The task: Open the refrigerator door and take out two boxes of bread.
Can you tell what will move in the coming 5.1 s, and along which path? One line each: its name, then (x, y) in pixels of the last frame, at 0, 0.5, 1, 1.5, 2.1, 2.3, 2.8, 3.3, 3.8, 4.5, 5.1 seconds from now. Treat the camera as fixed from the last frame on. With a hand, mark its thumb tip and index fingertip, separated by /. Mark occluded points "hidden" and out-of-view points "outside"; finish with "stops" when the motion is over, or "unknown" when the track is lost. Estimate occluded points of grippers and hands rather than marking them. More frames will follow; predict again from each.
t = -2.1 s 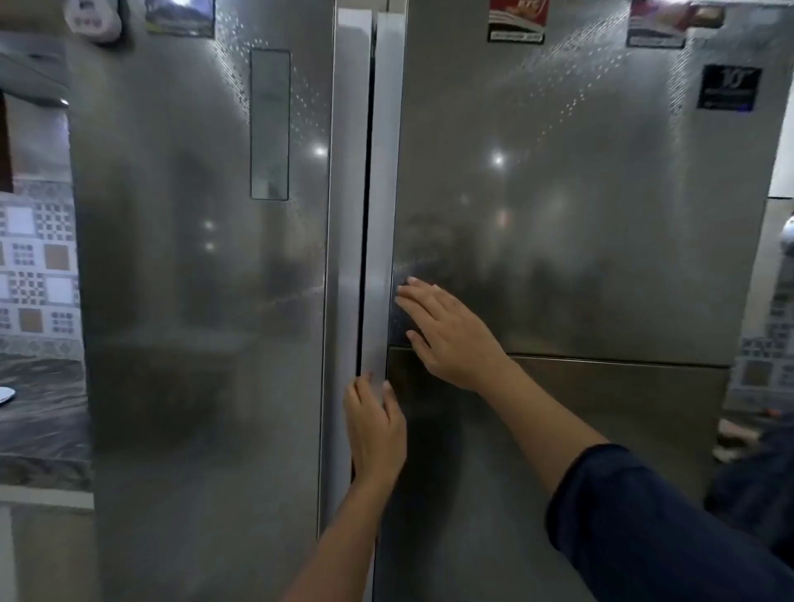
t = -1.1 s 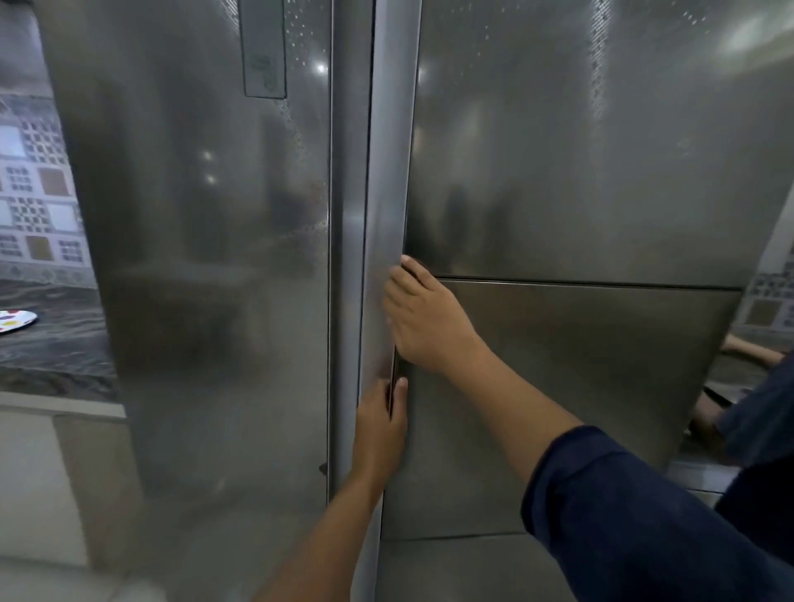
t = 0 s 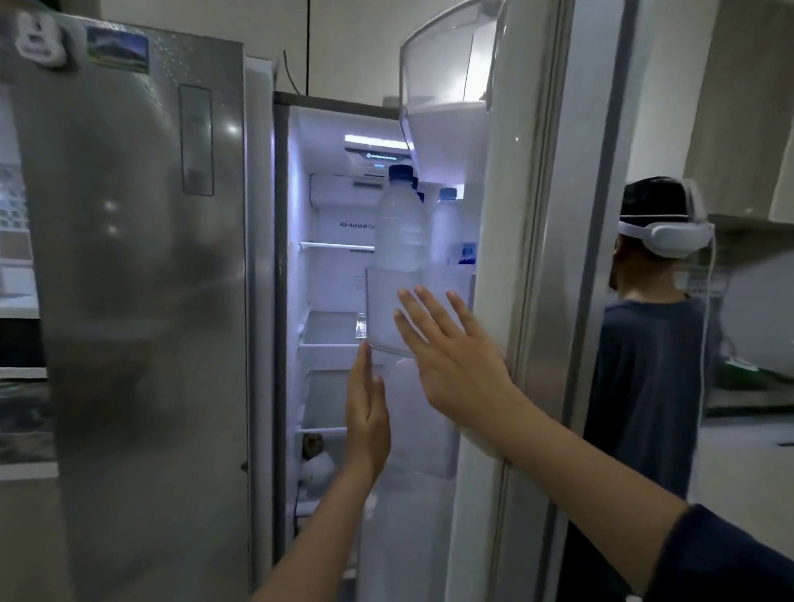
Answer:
stainless steel refrigerator door with bottle racks: (509, 360) (576, 381) (600, 355) (607, 355) (521, 340) stops
clear plastic box of bread: hidden (364, 326) (364, 326) (364, 326) (364, 326) (364, 326) (364, 326) (367, 324) (365, 320) (362, 314) (334, 292)
clear plastic box of bread: hidden (393, 325) (393, 325) (393, 325) (393, 325) (393, 325) (393, 325) (390, 326) (386, 320) (385, 315) (379, 284)
left hand: (378, 373)/(365, 343) (486, 331)/(474, 302) (563, 322)/(556, 282) (579, 335)/(584, 299) (415, 311)/(416, 293) (360, 322)/(356, 311) (347, 330)/(339, 328) (371, 329)/(361, 325) (373, 328)/(362, 322) (370, 325)/(353, 310) (342, 311)/(318, 279)
right hand: (427, 359)/(409, 313) (520, 346)/(515, 290) (620, 351)/(634, 291) (655, 345)/(681, 291) (432, 300)/(431, 289) (399, 319)/(395, 311) (392, 329)/(409, 326) (381, 332)/(397, 327) (380, 332)/(391, 326) (378, 327)/(390, 313) (371, 307)/(386, 283)

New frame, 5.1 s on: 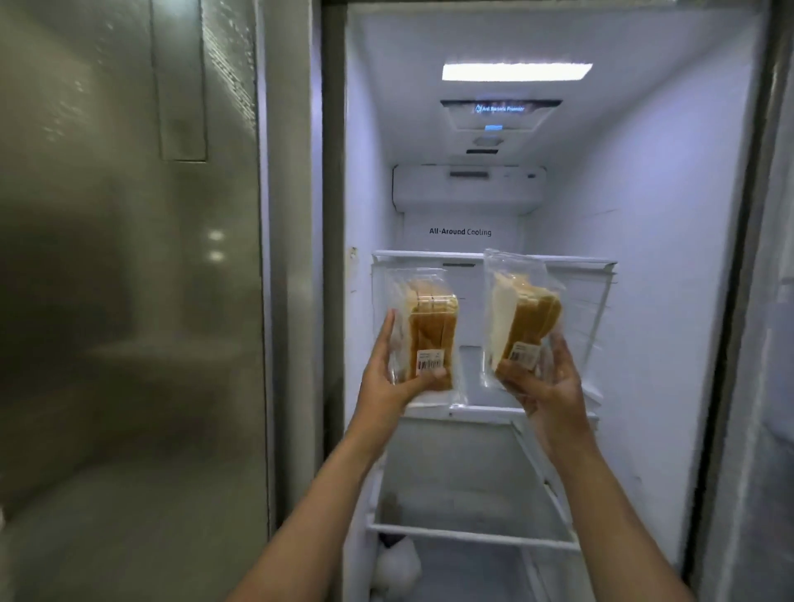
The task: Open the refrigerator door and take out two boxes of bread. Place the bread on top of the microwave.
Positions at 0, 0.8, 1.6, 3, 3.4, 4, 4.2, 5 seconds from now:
clear plastic box of bread: (428, 336) outside outside (110, 307) (121, 309) (117, 309) (119, 308) (103, 302)
clear plastic box of bread: (522, 320) outside outside (155, 311) stops
left hand: (443, 373)/(398, 308) outside outside (125, 317)/(131, 312) (136, 320)/(142, 315) (137, 320)/(139, 319) (139, 319)/(141, 317) (125, 313)/(131, 317)
right hand: (509, 374)/(529, 316) outside outside (146, 321)/(172, 311) (152, 325)/(176, 315) (149, 324)/(167, 322) (149, 322)/(171, 320) (152, 319)/(170, 319)

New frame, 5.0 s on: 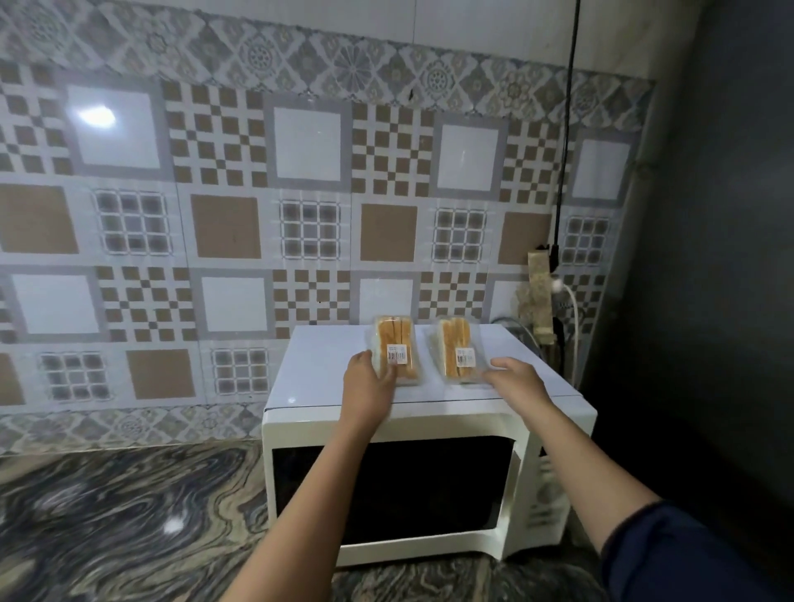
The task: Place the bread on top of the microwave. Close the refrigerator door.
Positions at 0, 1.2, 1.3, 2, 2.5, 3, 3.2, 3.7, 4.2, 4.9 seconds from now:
clear plastic box of bread: (396, 349) outside hidden hidden hidden hidden hidden hidden hidden hidden

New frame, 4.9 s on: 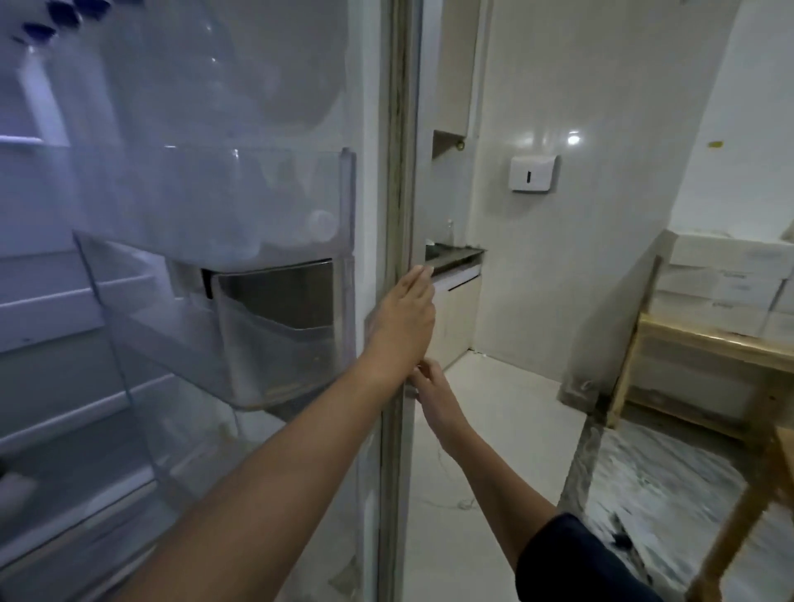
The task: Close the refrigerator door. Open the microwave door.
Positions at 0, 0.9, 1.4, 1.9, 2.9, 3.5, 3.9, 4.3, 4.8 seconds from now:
stainless steel refrigerator door with bottle racks: (261, 335) (144, 368) (104, 259) (87, 239) (79, 224) (63, 232) (63, 232) (63, 232) hidden
left hand: (430, 321)/(430, 286) (137, 385)/(117, 317) outside outside outside outside outside unknown
right hand: (408, 365)/(404, 361) (181, 455)/(178, 417) (58, 310)/(45, 270) outside outside outside outside unknown

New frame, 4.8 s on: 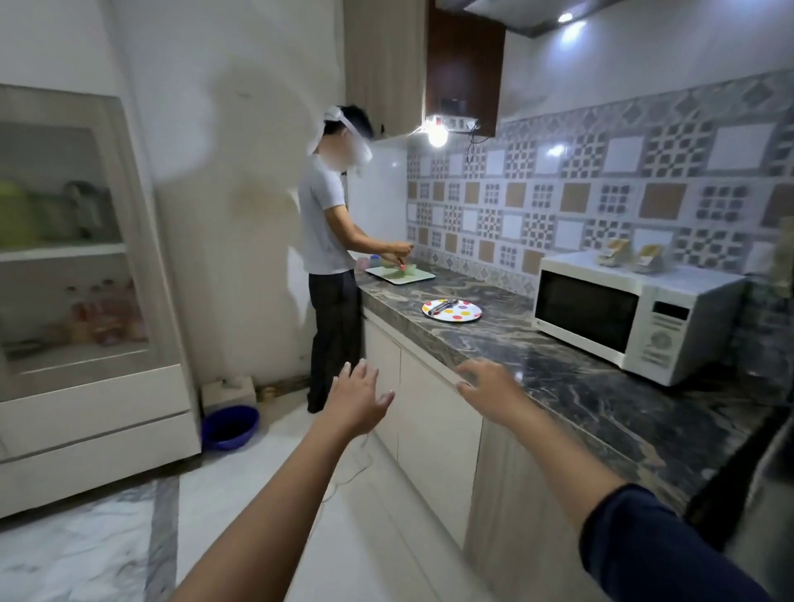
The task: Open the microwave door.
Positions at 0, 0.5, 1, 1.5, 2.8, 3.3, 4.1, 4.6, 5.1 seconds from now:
white microwave door with dark window: (587, 313) (587, 313) (587, 313) (587, 313) (580, 297) (581, 300) (544, 295) (494, 287) (479, 285)
left hand: (391, 388)/(373, 361) (431, 306)/(418, 294) (513, 301)/(513, 294) (606, 312)/(608, 311) (637, 322)/(628, 324) (637, 322)/(631, 327) (567, 329)/(560, 338) (484, 313)/(492, 313) (453, 298)/(460, 306)
right hand: (459, 385)/(455, 374) (467, 307)/(466, 299) (545, 304)/(551, 296) (646, 293)/(651, 286) (669, 294)/(676, 281) (668, 293)/(677, 281) (577, 285)/(573, 280) (485, 279)/(493, 275) (458, 280)/(464, 266)

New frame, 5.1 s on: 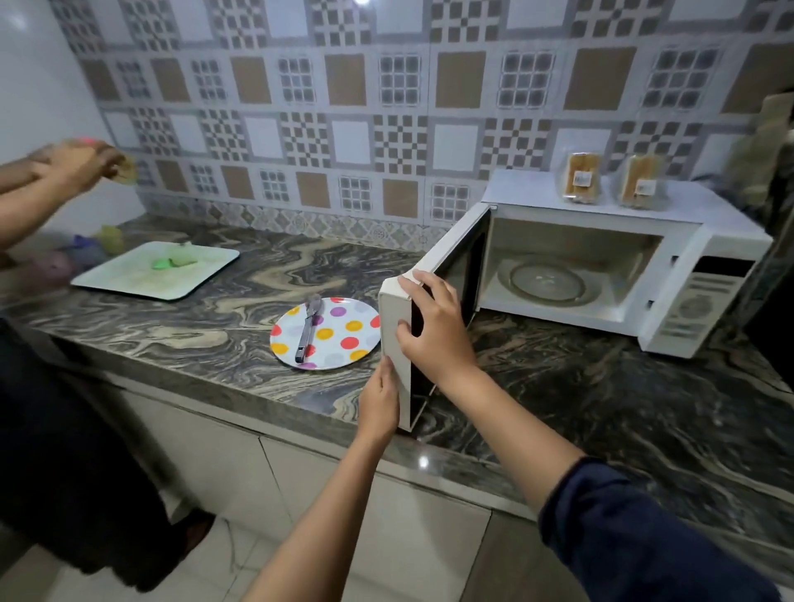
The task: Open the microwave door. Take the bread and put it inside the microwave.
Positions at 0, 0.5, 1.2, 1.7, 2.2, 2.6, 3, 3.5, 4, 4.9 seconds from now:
clear plastic box of bread: (581, 176) (581, 176) (581, 176) (581, 176) (580, 176) (587, 176) (590, 172) (609, 210) (582, 356) (565, 390)
clear plastic box of bread: (641, 180) (641, 180) (641, 180) (641, 180) (641, 182) (629, 178) (633, 181) (669, 210) (666, 365) (656, 406)
white microwave door with dark window: (440, 310) (455, 317) (398, 304) stops
left hand: (388, 354)/(395, 353) (387, 348)/(402, 352) (634, 286)/(611, 276) (601, 172)/(579, 163) (605, 191)/(567, 182) (607, 195)/(568, 175) (600, 196)/(590, 186) (618, 247)/(602, 203) (601, 397)/(557, 343) (566, 418)/(538, 386)
right hand: (406, 321)/(401, 280) (470, 333)/(456, 294) (781, 322)/(763, 297) (695, 193)/(696, 179) (632, 184)/(670, 175) (625, 192)/(649, 179) (633, 198)/(648, 180) (675, 234)/(694, 200) (673, 391)/(688, 359) (664, 399)/(697, 377)

